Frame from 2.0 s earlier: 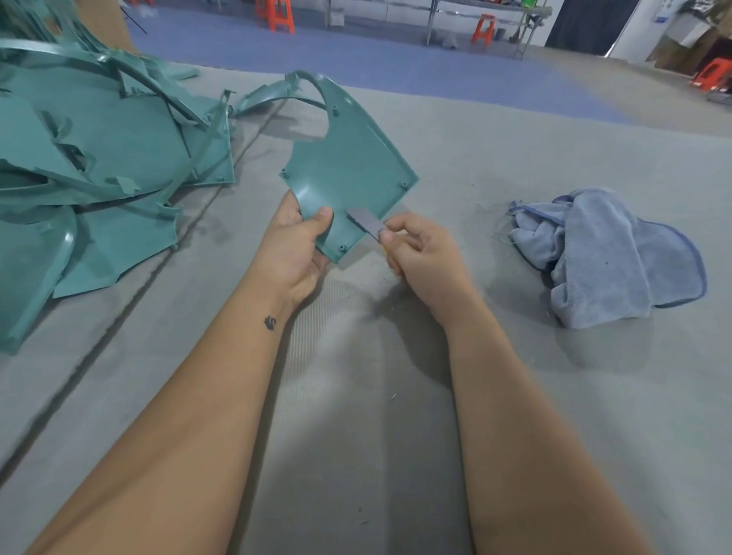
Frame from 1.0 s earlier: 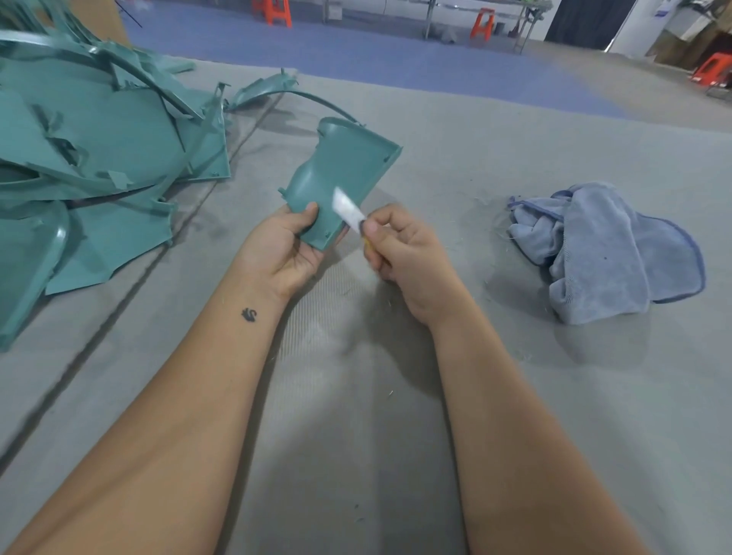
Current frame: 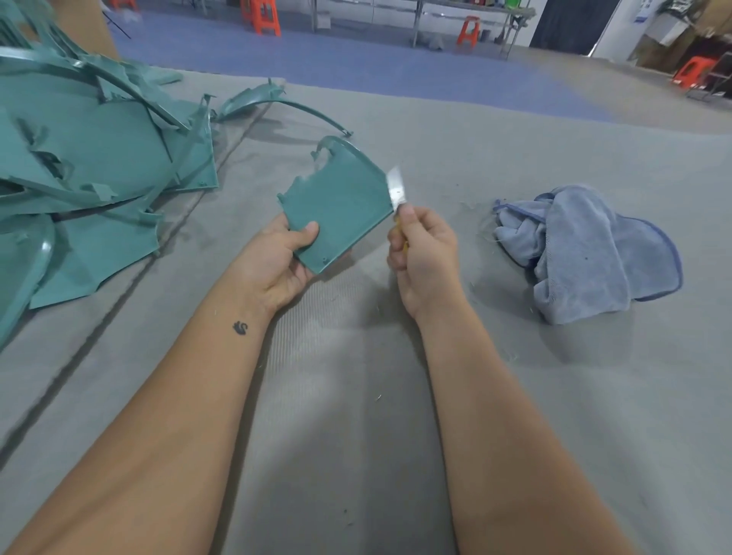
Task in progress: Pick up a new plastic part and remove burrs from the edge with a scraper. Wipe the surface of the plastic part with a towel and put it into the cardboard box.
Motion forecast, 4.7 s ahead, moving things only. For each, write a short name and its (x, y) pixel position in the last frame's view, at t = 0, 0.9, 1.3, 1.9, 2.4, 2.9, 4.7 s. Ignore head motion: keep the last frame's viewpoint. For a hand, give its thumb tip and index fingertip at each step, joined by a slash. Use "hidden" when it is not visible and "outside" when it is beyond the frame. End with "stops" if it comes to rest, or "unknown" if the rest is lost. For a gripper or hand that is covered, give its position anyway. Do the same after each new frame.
teal plastic part with curved arm: (336, 203) (321, 188) (323, 186) (323, 189) (317, 164) (331, 159) (320, 168)
yellow-handled scraper: (400, 208) (403, 254) (403, 254) (403, 254) hidden hidden hidden
blue-grey towel: (583, 253) (599, 243) (562, 238) (549, 236) (483, 242) (475, 257) (422, 247)
left hand: (319, 225)/(329, 198) (305, 217)/(307, 182) (307, 217)/(309, 184) (307, 218)/(309, 186) (317, 208)/(313, 174) (326, 204)/(323, 175) (281, 198)/(301, 202)
right hand: (401, 210)/(397, 218) (562, 225)/(570, 230) (436, 231)/(430, 215) (492, 225)/(513, 216) (366, 182)/(350, 205) (362, 226)/(361, 237) (295, 228)/(280, 241)

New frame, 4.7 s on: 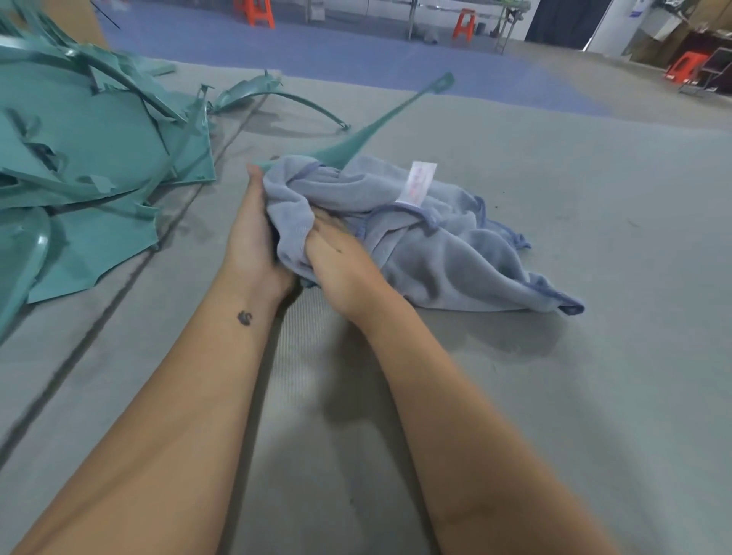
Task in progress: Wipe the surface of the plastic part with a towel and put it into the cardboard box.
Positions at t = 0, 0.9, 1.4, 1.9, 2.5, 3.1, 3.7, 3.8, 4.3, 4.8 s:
teal plastic part with curved arm: (320, 160) (292, 173) (298, 170) (298, 179) (317, 175) (306, 165) (308, 168) (308, 168) (309, 168) (318, 183)
blue-grey towel: (426, 238) (433, 247) (434, 245) (447, 244) (452, 245) (443, 242) (448, 245) (449, 246) (449, 244) (452, 241)
left hand: (281, 191)/(301, 195) (280, 181)/(304, 194) (274, 181)/(300, 196) (319, 189)/(331, 176) (336, 192)/(353, 181) (300, 167)/(341, 181) (308, 175)/(337, 179) stops
right hand: (297, 220)/(282, 233) (299, 220)/(305, 210) (306, 214)/(310, 253) (320, 194)/(330, 176) (353, 186)/(341, 201) (325, 206)/(313, 204) (336, 207)/(338, 221) (341, 198)/(330, 203) (348, 192)/(337, 215) (342, 195)/(334, 189)

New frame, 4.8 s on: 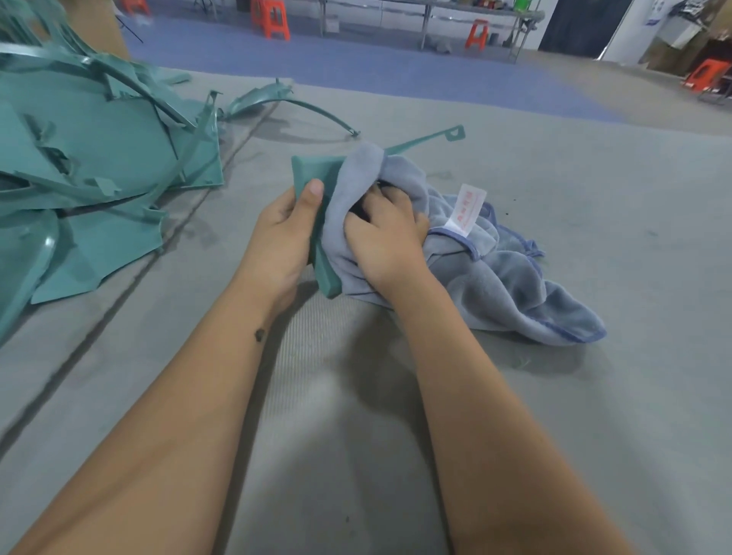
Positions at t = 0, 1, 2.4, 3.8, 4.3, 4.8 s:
teal plastic part with curved arm: (323, 189) (274, 161) (272, 125) (329, 183) (317, 205) (283, 201)
blue-grey towel: (460, 249) (434, 248) (466, 232) (474, 261) (480, 257) (486, 253)
left hand: (314, 182)/(341, 182) (289, 188)/(317, 180) (271, 160)/(269, 140) (348, 203)/(346, 183) (323, 226)/(337, 191) (283, 210)/(289, 191)
right hand: (347, 201)/(338, 195) (297, 218)/(329, 180) (521, 216)/(465, 114) (411, 211)/(396, 214) unknown

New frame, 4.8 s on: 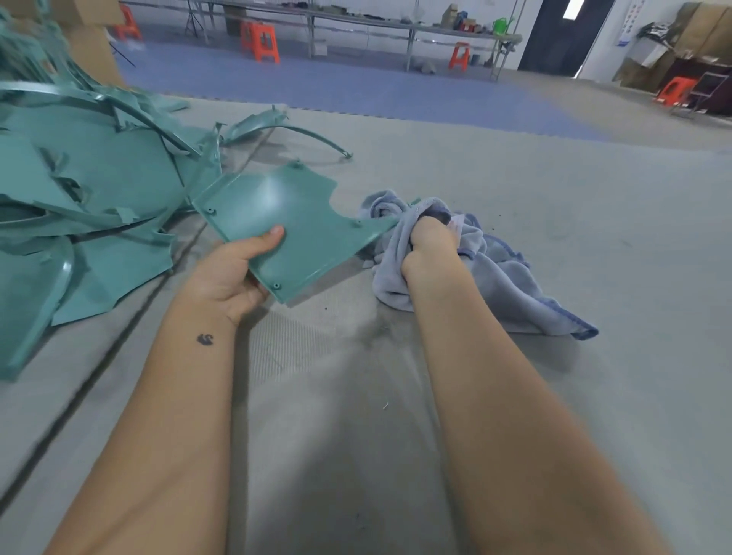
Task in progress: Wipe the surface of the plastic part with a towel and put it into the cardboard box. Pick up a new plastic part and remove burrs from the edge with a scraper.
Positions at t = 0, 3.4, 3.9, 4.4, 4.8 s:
yellow-handled scraper: (406, 253) (406, 253) (406, 253) (406, 253) (362, 256)
blue-grey towel: (475, 266) (453, 258) (487, 162) (548, 243) (528, 249)
left hand: (287, 231)/(294, 214) (370, 257)/(372, 259) (446, 98)/(446, 78) (364, 198)/(385, 196) (292, 253)/(312, 241)

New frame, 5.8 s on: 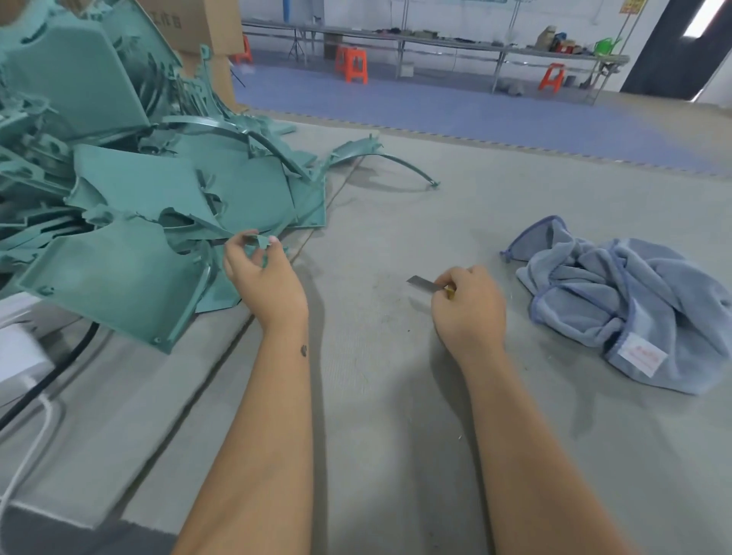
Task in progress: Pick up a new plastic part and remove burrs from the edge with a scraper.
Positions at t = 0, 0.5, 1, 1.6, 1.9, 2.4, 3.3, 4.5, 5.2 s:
yellow-handled scraper: (437, 287) (464, 271) (491, 269) (507, 281) (522, 284) (500, 269) (474, 280) (588, 267) (474, 274)
teal plastic part with curved arm: (143, 183) (281, 173) (464, 186) (497, 234) (495, 237) (498, 249) (366, 214) (382, 248) (381, 244)
left hand: (270, 238)/(263, 231) (359, 221)/(357, 221) (465, 312)/(461, 302) (446, 295)/(439, 292) (439, 297)/(436, 298) (408, 262)/(428, 280) (443, 278)/(441, 271) (344, 241)/(359, 238) (387, 260)/(388, 246)
right hand: (447, 291)/(438, 284) (475, 279)/(467, 271) (482, 271)/(491, 264) (489, 271)/(490, 272) (502, 270)/(506, 273) (464, 264)/(458, 274) (430, 271)/(431, 278) (557, 260)/(533, 260) (452, 269)/(448, 267)

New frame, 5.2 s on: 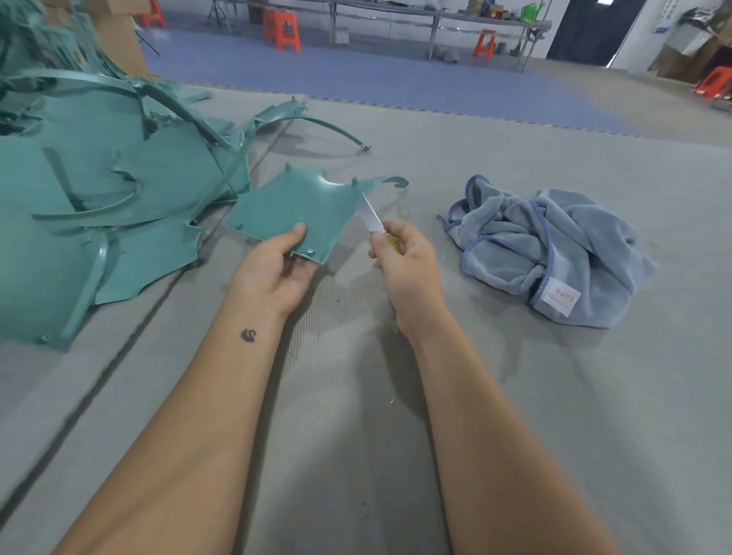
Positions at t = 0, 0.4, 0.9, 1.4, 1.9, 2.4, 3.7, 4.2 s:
yellow-handled scraper: (381, 228) (366, 239) (347, 265) (371, 244) (346, 263) (378, 235) (368, 236) (343, 253)
teal plastic part with curved arm: (297, 211) (305, 219) (320, 213) (324, 221) (319, 217) (318, 220) (318, 216) (343, 218)
left hand: (307, 228)/(307, 212) (315, 226)/(321, 213) (319, 229)/(321, 223) (325, 236)/(329, 222) (316, 235)/(317, 226) (318, 236)/(321, 224) (313, 231)/(316, 217) (322, 237)/(339, 231)
right hand: (376, 231)/(372, 229) (369, 234)/(361, 244) (352, 252)/(351, 282) (379, 234)/(374, 260) (349, 253)/(348, 280) (383, 228)/(377, 251) (375, 226)/(364, 249) (348, 242)/(339, 263)

